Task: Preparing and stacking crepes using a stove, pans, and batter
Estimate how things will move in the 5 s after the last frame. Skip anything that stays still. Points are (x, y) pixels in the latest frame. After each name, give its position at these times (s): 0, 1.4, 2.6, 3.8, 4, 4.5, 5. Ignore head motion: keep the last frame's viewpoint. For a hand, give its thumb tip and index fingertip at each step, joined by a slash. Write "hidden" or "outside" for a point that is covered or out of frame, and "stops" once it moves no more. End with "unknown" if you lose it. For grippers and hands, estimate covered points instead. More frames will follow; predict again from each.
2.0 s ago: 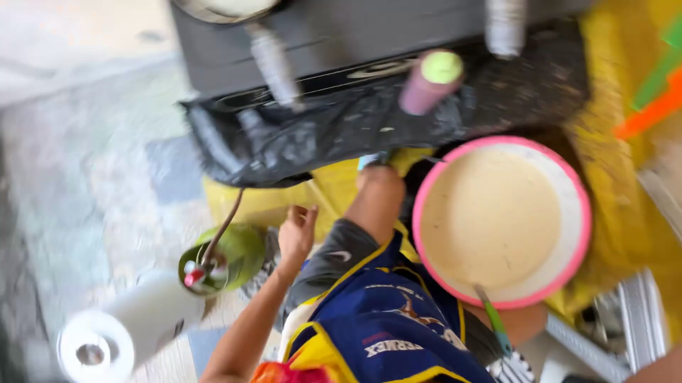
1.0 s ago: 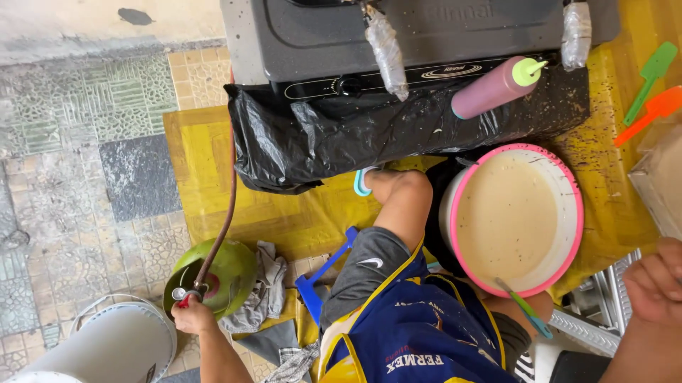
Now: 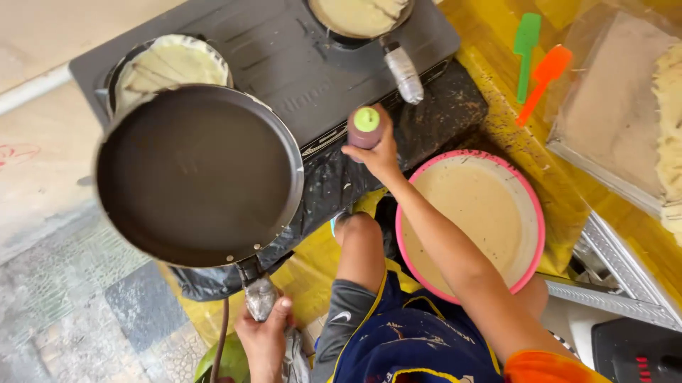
black frying pan with wrapped handle: (198, 176) (362, 157) (462, 220) (462, 194) (483, 180) (511, 236) (503, 226)
squeeze bottle with green cap: (365, 128) (505, 169) (386, 134) stops
ladle with green handle: (498, 313) (498, 313) (565, 276) (559, 237) (558, 257) (553, 249) (582, 263)
left hand: (291, 294)/(281, 297) (368, 285)/(362, 294) (412, 271)/(386, 275) (427, 262)/(427, 277) (445, 254)/(445, 270) (463, 270)/(446, 282) (452, 275)/(434, 283)
right hand: (344, 150)/(387, 109) (481, 176)/(510, 151) (590, 303)/(589, 304) (600, 291)/(600, 270) (600, 313)/(598, 292) (574, 300)/(586, 282) (598, 318)/(612, 303)

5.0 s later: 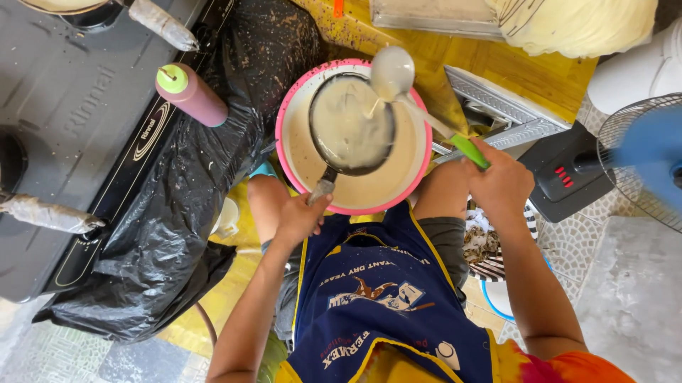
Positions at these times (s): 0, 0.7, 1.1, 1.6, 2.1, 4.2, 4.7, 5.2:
black frying pan with wrapped handle: (352, 124) (357, 136) (345, 127) (320, 127) (36, 92) hidden hidden hidden
black frying pan with wrapped handle: (48, 214) (48, 214) (48, 214) (48, 214) outside hidden outside outside
ladle with green handle: (432, 120) (410, 182) (394, 195) hidden hidden (422, 194) stops
left hand: (330, 195)/(323, 210) (313, 199)/(296, 204) (313, 200)/(296, 199) (319, 209)/(315, 207) (141, 217)/(161, 224) (290, 209)/(289, 218) (409, 46)/(385, 66) (397, 3)/(386, 21)
right hand: (467, 161)/(473, 142) (431, 186)/(433, 187) (401, 202)/(406, 191) (184, 222)/(179, 209) outside unknown

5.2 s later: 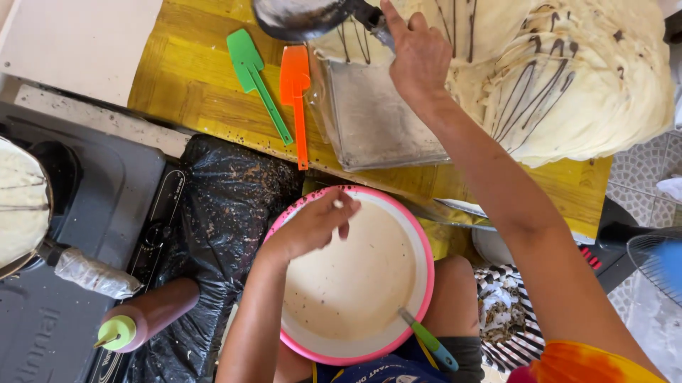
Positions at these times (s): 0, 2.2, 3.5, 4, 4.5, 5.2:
black frying pan with wrapped handle: (302, 15) outside (232, 334) (347, 328) (273, 335) outside
squeeze bottle with green cap: (149, 315) hidden outside (425, 360) (387, 376) (261, 360)
left hand: (356, 199)/(347, 211) outside outside outside outside outside
right hand: (415, 54)/(389, 7) (516, 21)/(517, 3) outside/(294, 336) outside/(408, 324) outside/(359, 326) (260, 340)/(251, 302)

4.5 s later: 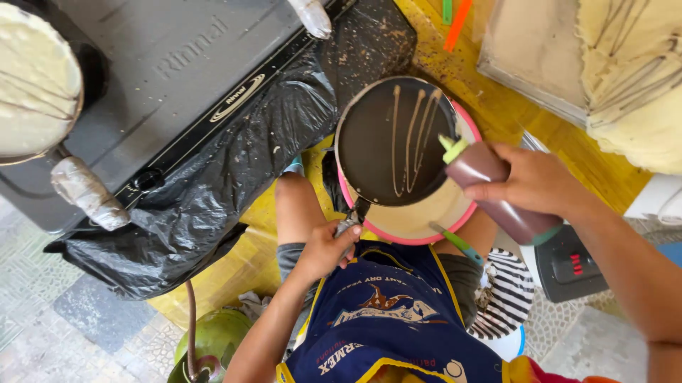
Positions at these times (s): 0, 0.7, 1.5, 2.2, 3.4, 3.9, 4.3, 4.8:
black frying pan with wrapped handle: (396, 140) (262, 125) (394, 141) (381, 111) (439, 164) (445, 156) (437, 164) (434, 154)
squeeze bottle with green cap: (499, 191) (386, 138) (278, 87) stops
ladle with green handle: (456, 242) (482, 225) (519, 202) (491, 153) (482, 168) (509, 160) (470, 212) (451, 242)
left hand: (360, 227)/(350, 243) (297, 261)/(291, 276) (355, 203)/(329, 204) (366, 177)/(360, 198) (411, 222)/(397, 232) (408, 223)/(397, 233) (366, 213)/(363, 221) (373, 214)/(360, 214)
right hand: (469, 193)/(480, 157) (345, 164)/(354, 129) (561, 224)/(564, 224) (535, 203)/(536, 181) (517, 222)/(523, 198) (536, 221)/(546, 200) (502, 241)/(502, 229) (471, 245)/(472, 246)

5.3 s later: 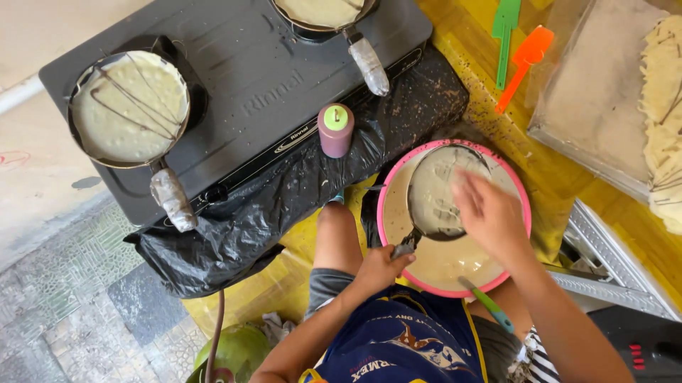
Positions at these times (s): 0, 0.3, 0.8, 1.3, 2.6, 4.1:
black frying pan with wrapped handle: (448, 191) (458, 125) outside (378, 87) stops
black frying pan with wrapped handle: (322, 13) outside (554, 10) outside (141, 188) (391, 183)
squeeze bottle with green cap: (336, 131) (336, 131) (336, 131) (336, 131) (336, 131) (500, 200)
crepe with chocolate stripes: (322, 11) outside (549, 11) outside hidden hidden
left hand: (412, 254)/(396, 261) (421, 206)/(416, 219) (363, 39)/(370, 57) (427, 156)/(453, 178) (259, 292)/(253, 296) (362, 287)/(360, 298)
right hand: (450, 184)/(451, 170) (351, 32)/(344, 50) (591, 143)/(552, 121) outside (327, 163)/(362, 113) (476, 202)/(504, 170)

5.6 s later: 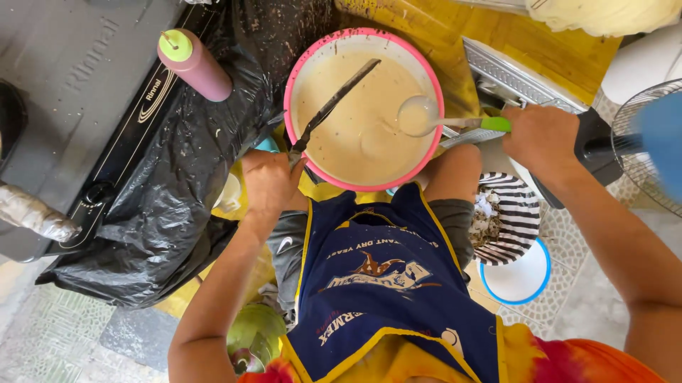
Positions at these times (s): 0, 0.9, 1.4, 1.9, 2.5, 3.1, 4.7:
black frying pan with wrapped handle: (34, 213) (34, 213) (34, 213) (34, 213) (34, 213) (34, 213) outside
black frying pan with wrapped handle: (343, 94) (322, 89) (348, 53) (389, 114) (412, 92) (368, 83) (95, 37)
ladle with green handle: (460, 122) (386, 57) (383, 100) (426, 100) (462, 69) (444, 134) hidden
left hand: (307, 161)/(282, 167) (305, 162)/(319, 179) (333, 145)/(339, 162) (357, 169)/(345, 182) (372, 190)/(369, 198) (309, 163)/(291, 168) (171, 173)/(185, 179)
right hand: (507, 131)/(515, 130) (455, 91)/(444, 71) (473, 137)/(453, 114) (468, 139)/(471, 122) (524, 129)/(507, 96) (472, 158)/(471, 147) outside

